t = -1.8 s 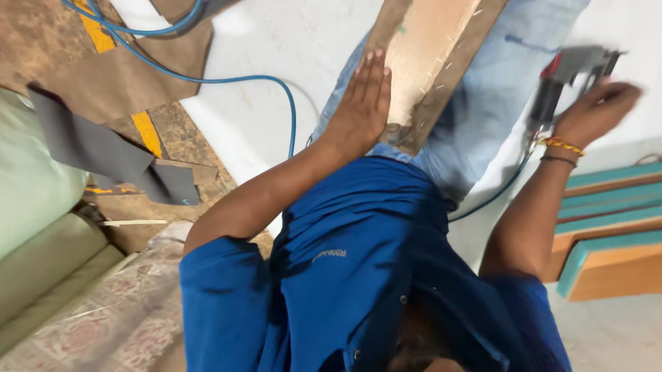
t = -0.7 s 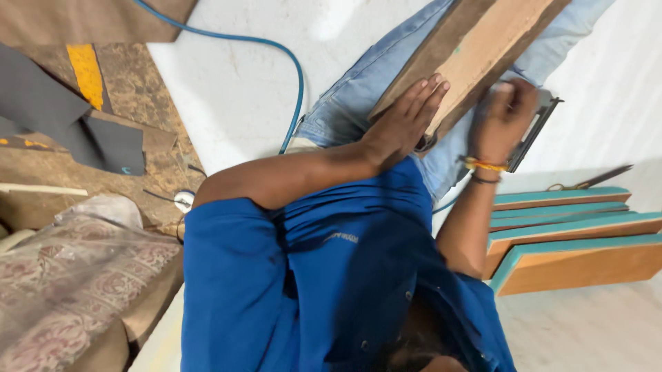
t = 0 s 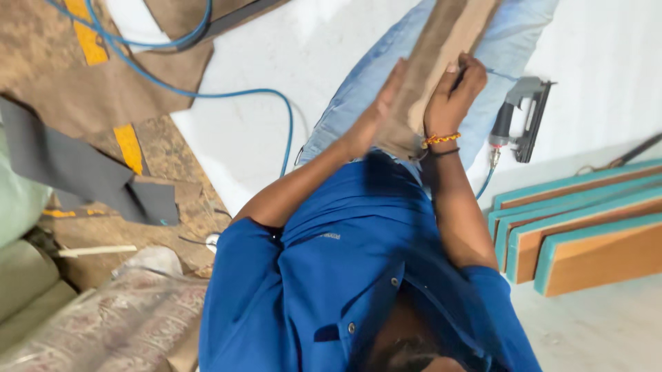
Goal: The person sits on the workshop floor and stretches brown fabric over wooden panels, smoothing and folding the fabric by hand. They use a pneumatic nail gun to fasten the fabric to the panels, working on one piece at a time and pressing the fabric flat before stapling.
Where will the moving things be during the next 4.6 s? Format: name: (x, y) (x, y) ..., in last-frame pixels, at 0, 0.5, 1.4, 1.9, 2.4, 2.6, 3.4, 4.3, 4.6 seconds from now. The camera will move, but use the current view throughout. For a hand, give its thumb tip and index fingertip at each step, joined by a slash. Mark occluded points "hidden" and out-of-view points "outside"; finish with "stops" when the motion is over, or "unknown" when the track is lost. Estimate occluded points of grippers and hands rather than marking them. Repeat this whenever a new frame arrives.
wooden panel covered in brown fabric: (440, 52) (458, 78) (438, 98) (444, 97) (447, 100) (447, 95) (450, 92) (452, 77) (459, 70)
gray and red pneumatic staple gun: (523, 116) (523, 116) (523, 116) (523, 116) (523, 116) (523, 116) (523, 116) (523, 116) (540, 118)
left hand: (394, 112)/(406, 64) (435, 153)/(437, 69) (427, 91)/(431, 64) (429, 65)/(438, 55) (457, 107)/(462, 83) (441, 91)/(445, 60) (431, 156)/(452, 105) (419, 126)/(440, 84) (424, 123)/(446, 81)
right hand: (452, 70)/(462, 60) (481, 105)/(467, 97) (457, 103)/(440, 117) (459, 108)/(445, 122) (465, 109)/(454, 105) (457, 107)/(448, 113) (453, 109)/(450, 115) (486, 106)/(474, 109) (522, 122)/(545, 118)

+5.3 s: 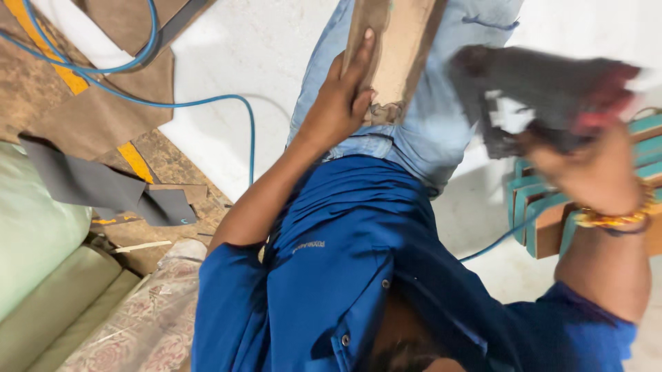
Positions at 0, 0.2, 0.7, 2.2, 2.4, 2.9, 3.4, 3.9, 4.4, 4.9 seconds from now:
wooden panel covered in brown fabric: (398, 41) (400, 33) (407, 46) (399, 16) outside outside outside (424, 0) outside outside
gray and red pneumatic staple gun: (543, 98) (439, 84) (415, 97) (569, 52) (541, 68) (545, 77) stops
left hand: (372, 95)/(369, 34) (374, 96)/(367, 35) (377, 99)/(368, 40) (389, 108)/(346, 41) (389, 116)/(371, 49) (396, 130)/(409, 85) (360, 60)/(368, 18) (418, 4)/outside (388, 65)/(397, 3) (385, 97)/(397, 7)
right hand: (533, 142)/(542, 128) (448, 128)/(458, 106) (428, 131)/(432, 104) (536, 81)/(584, 57) (512, 75)/(535, 67) outside/(428, 16) outside/(419, 26) (438, 8)/(412, 20) outside/(404, 8) (521, 24)/(508, 37)

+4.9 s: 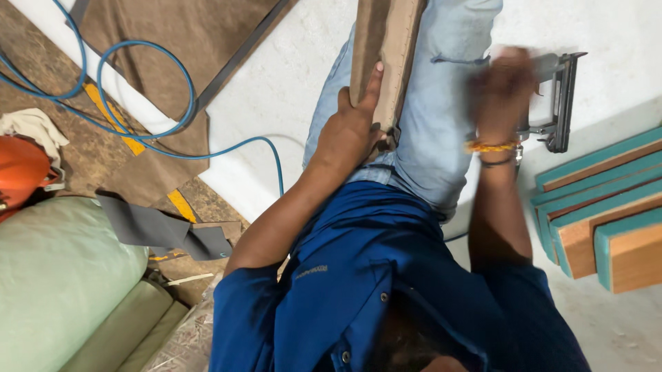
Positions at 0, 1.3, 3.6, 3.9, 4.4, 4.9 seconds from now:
wooden panel covered in brown fabric: (389, 50) (392, 37) (439, 31) (438, 44) (432, 72) (448, 72)
gray and red pneumatic staple gun: (546, 98) (399, 81) (520, 106) stops
left hand: (380, 135)/(377, 64) (379, 128)/(375, 82) (446, 165)/(413, 86) (446, 164)/(418, 89) (419, 170)/(426, 102) (450, 176)/(456, 110)
right hand: (499, 57)/(490, 69) (420, 113)/(417, 85) (467, 6)/outside (425, 144)/(478, 76) (420, 179)/(439, 149) (472, 168)/(469, 144)

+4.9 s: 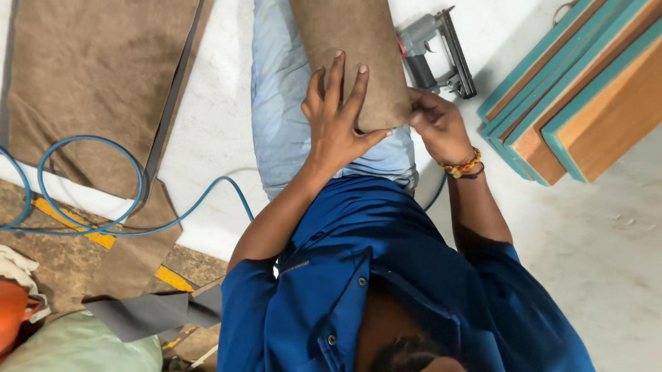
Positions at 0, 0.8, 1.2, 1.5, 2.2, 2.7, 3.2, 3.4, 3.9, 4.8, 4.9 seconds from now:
wooden panel covered in brown fabric: (346, 41) (377, 61) (353, 22) outside outside outside (285, 62) (270, 69) (315, 114) (299, 56) (278, 34)
left hand: (394, 132)/(365, 68) (363, 143)/(334, 98) (346, 136)/(323, 95) (339, 133)/(321, 97) outside (236, 42)/outside (320, 109)/(300, 53) (318, 109)/(307, 74) (325, 121)/(293, 67) (290, 111)/(266, 71) (283, 103)/(260, 60)
right hand: (409, 117)/(399, 98) (451, 86)/(427, 77) (433, 102)/(418, 80) (406, 106)/(399, 79) (345, 54)/outside (316, 33)/outside unknown

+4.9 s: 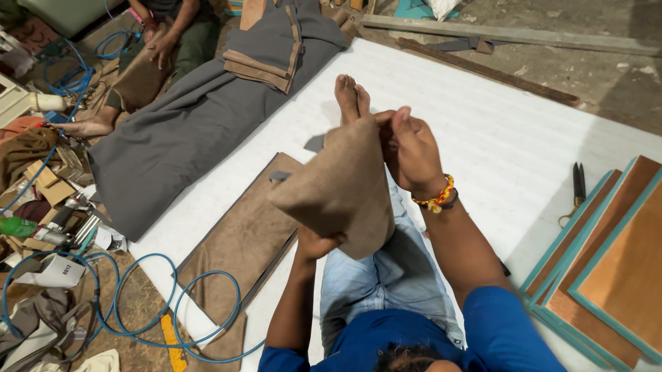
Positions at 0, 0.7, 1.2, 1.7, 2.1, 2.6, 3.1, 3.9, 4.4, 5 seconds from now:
wooden panel covered in brown fabric: (343, 188) (308, 151) (353, 168) (296, 189) (305, 183) (445, 178) (503, 175) (500, 164) (500, 164) (504, 155)
left hand: (345, 237)/(338, 217) (330, 214)/(321, 209) (345, 192)/(341, 186) (297, 221)/(308, 201) (319, 226)/(329, 197) (346, 188)/(349, 196) (331, 209)/(332, 208) (324, 213)/(322, 212) (317, 202)/(311, 202) (323, 184)/(322, 181)
right hand: (407, 115)/(372, 127) (376, 197)/(376, 203) (373, 204)/(387, 186) (337, 267)/(331, 238) (385, 220)/(399, 196) (458, 212)/(457, 209) (485, 197)/(486, 192) (494, 153)/(488, 153) (513, 209)/(512, 207) (501, 182)/(505, 179)

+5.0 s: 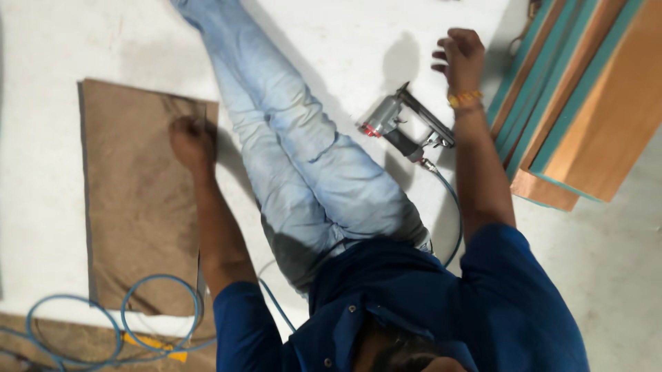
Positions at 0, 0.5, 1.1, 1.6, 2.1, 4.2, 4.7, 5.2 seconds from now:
wooden panel covered in brown fabric: outside outside outside (299, 151) (316, 170) (334, 163) (326, 165) (136, 198)
left hand: (196, 118)/(191, 113) (178, 122)/(173, 116) (219, 39)/(204, 2) (270, 195)/(264, 161) (279, 208)/(278, 179) (326, 48)/(322, 45) (287, 240)/(280, 201) (129, 239)/(99, 224)
right hand: (444, 33)/(448, 25) outside (323, 102)/(331, 84) (346, 86)/(361, 52) (355, 51)/(361, 53) (345, 61)/(348, 67) (356, 66)/(358, 61) (235, 89)/(229, 72)

